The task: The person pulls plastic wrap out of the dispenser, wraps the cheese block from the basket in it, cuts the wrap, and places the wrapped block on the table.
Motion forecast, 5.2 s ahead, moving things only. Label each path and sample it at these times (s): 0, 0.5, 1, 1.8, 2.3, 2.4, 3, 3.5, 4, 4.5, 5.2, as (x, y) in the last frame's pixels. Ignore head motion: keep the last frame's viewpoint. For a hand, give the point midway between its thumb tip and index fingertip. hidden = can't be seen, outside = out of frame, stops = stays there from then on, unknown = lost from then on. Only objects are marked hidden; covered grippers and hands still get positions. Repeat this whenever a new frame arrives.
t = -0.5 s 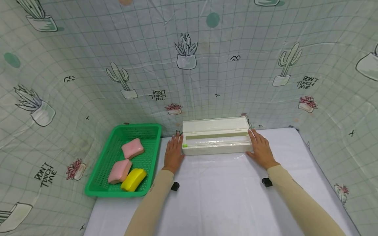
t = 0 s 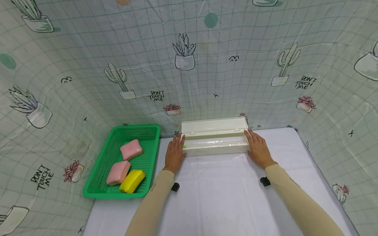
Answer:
left hand: (187, 144) (189, 144) (192, 148) (193, 152) (191, 152) (191, 152) (189, 150) (188, 149) (188, 150) (188, 148) (187, 145)
right hand: (247, 141) (242, 140) (240, 144) (243, 145) (247, 147) (247, 148) (245, 152) (249, 147) (251, 143) (255, 142) (253, 139)

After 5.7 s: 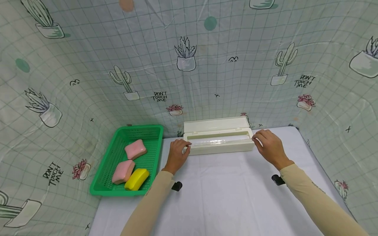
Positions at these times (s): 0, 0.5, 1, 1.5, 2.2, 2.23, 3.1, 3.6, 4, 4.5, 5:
clear plastic wrap sheet: (220, 141) (220, 140) (220, 136) (219, 130) (218, 124) (218, 123) (218, 118) (218, 115) (217, 113) (218, 110) (218, 109)
left hand: (192, 144) (190, 141) (188, 134) (185, 125) (183, 113) (183, 113) (179, 101) (177, 94) (175, 89) (173, 82) (173, 81)
right hand: (254, 139) (254, 137) (253, 128) (254, 118) (255, 104) (256, 103) (257, 89) (258, 80) (259, 74) (262, 68) (265, 68)

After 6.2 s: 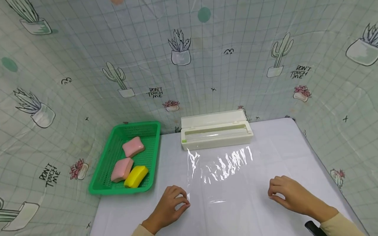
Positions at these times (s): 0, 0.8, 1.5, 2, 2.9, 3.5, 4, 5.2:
clear plastic wrap sheet: (223, 169) (224, 179) stops
pink cheese block: (122, 169) (122, 169) (122, 169) (122, 169) (122, 169) (123, 169) (124, 167) (128, 161)
left hand: (191, 203) (194, 224) (188, 210) (157, 166) (126, 160) (128, 165) (129, 169) (132, 158)
right hand: (267, 196) (270, 221) (269, 220) (269, 221) (266, 221) (266, 220) (267, 221) (270, 221)

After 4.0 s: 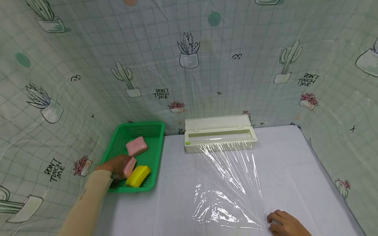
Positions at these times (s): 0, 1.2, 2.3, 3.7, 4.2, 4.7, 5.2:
pink cheese block: (128, 167) (132, 161) (154, 147) (218, 184) (231, 194) (236, 199) (235, 196)
left hand: (132, 169) (135, 157) (155, 144) (220, 181) (233, 188) (237, 194) (242, 196)

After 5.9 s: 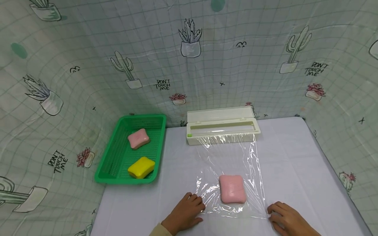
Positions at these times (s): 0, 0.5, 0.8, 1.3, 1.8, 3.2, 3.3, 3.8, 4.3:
clear plastic wrap sheet: (230, 175) (231, 174) (230, 172) (229, 171) (229, 171) (228, 170) (228, 170) (226, 163) (227, 160)
pink cheese block: (232, 189) (232, 189) (232, 189) (232, 189) (232, 189) (232, 186) (231, 186) (231, 182) (232, 176)
left hand: (205, 213) (202, 207) (202, 200) (202, 190) (202, 192) (228, 195) (228, 194) (226, 189) (226, 178)
right hand: (270, 220) (270, 213) (270, 203) (268, 190) (266, 191) (239, 192) (239, 192) (238, 187) (238, 177)

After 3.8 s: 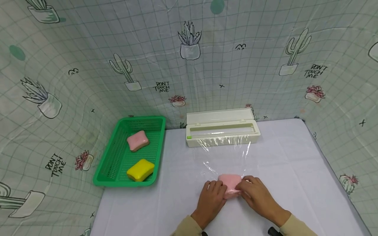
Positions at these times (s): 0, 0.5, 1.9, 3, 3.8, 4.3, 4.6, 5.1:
clear plastic wrap sheet: (226, 165) (226, 162) (225, 157) stops
pink cheese block: (230, 185) (232, 179) (225, 162) (224, 157) (224, 157) (222, 157) (221, 157) (219, 159)
left hand: (226, 191) (225, 180) (224, 164) (222, 158) (218, 152) (194, 136) stops
right hand: (238, 189) (238, 180) (229, 158) (229, 157) (227, 157) (222, 154) (219, 152) (211, 146)

